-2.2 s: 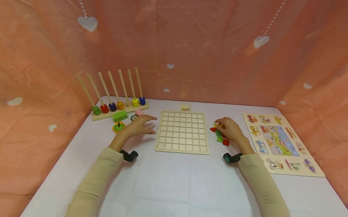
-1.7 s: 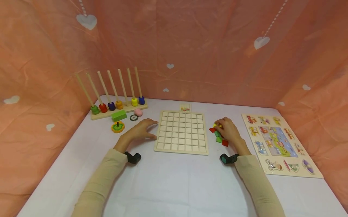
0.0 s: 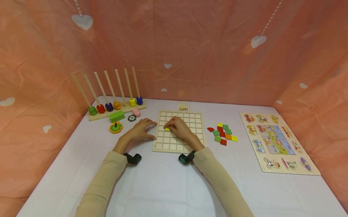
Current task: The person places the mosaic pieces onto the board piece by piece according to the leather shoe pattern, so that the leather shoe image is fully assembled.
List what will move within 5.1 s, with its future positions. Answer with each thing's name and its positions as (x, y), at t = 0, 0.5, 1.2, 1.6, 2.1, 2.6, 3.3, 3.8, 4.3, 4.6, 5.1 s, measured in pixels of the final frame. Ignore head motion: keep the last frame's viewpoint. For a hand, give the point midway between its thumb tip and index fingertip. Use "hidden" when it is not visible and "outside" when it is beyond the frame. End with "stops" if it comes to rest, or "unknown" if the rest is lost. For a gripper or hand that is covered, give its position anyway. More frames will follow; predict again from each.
yellow quarter-circle tile: (220, 125) (220, 125) hidden hidden (219, 125) (215, 122) (183, 127) (180, 129) stops
right hand: (164, 127) (164, 129) (195, 120) (215, 122) (218, 125) (212, 121) (181, 126) (177, 129) (183, 128) (200, 127) (222, 134)

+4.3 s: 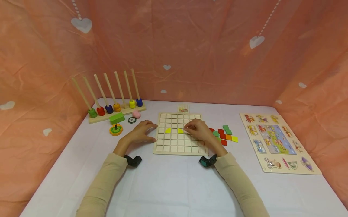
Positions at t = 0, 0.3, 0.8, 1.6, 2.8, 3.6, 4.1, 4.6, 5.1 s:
orange square tile: (229, 137) hidden hidden (230, 136) (170, 134) (168, 136) stops
right hand: (183, 129) (200, 127) (223, 134) (226, 138) (167, 131) (165, 137) (167, 135) (192, 127) (218, 129)

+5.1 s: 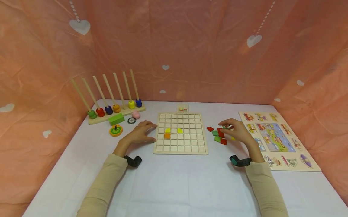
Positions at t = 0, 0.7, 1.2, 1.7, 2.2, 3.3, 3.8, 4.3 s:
yellow square tile: (233, 138) (234, 137) (233, 136) (207, 129) (178, 134) (174, 136) stops
right hand: (218, 128) (232, 137) (231, 137) (204, 131) (177, 135) (179, 130) (206, 125) (222, 123)

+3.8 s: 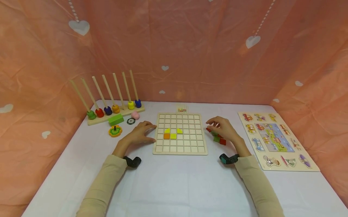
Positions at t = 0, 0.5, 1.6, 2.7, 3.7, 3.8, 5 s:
green square tile: (224, 126) (224, 126) (204, 124) (166, 142) stops
right hand: (205, 126) (221, 124) (201, 125) (164, 145) (200, 124) (203, 124) (219, 130)

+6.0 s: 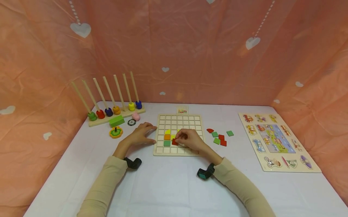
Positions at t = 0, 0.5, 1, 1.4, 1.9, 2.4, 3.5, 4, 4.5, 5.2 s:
red square tile: (221, 137) (221, 137) (221, 137) (221, 137) (221, 137) (221, 136) (181, 142) stops
right hand: (174, 140) (172, 143) (190, 135) (212, 133) (220, 137) (218, 135) (178, 142) (190, 135) (212, 130) (213, 134)

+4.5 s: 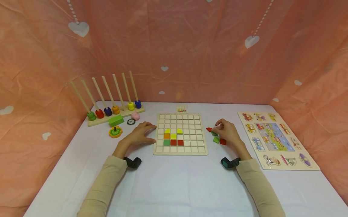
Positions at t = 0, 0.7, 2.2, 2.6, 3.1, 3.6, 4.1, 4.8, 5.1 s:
green square tile: (214, 133) (214, 133) (187, 143) stops
light green tile: (216, 140) (216, 140) (216, 140) (216, 140) (216, 140) (201, 139) (193, 142) stops
right hand: (212, 129) (212, 133) (188, 139) (206, 133) (214, 141) (198, 140) (192, 145) (194, 141) (191, 143)

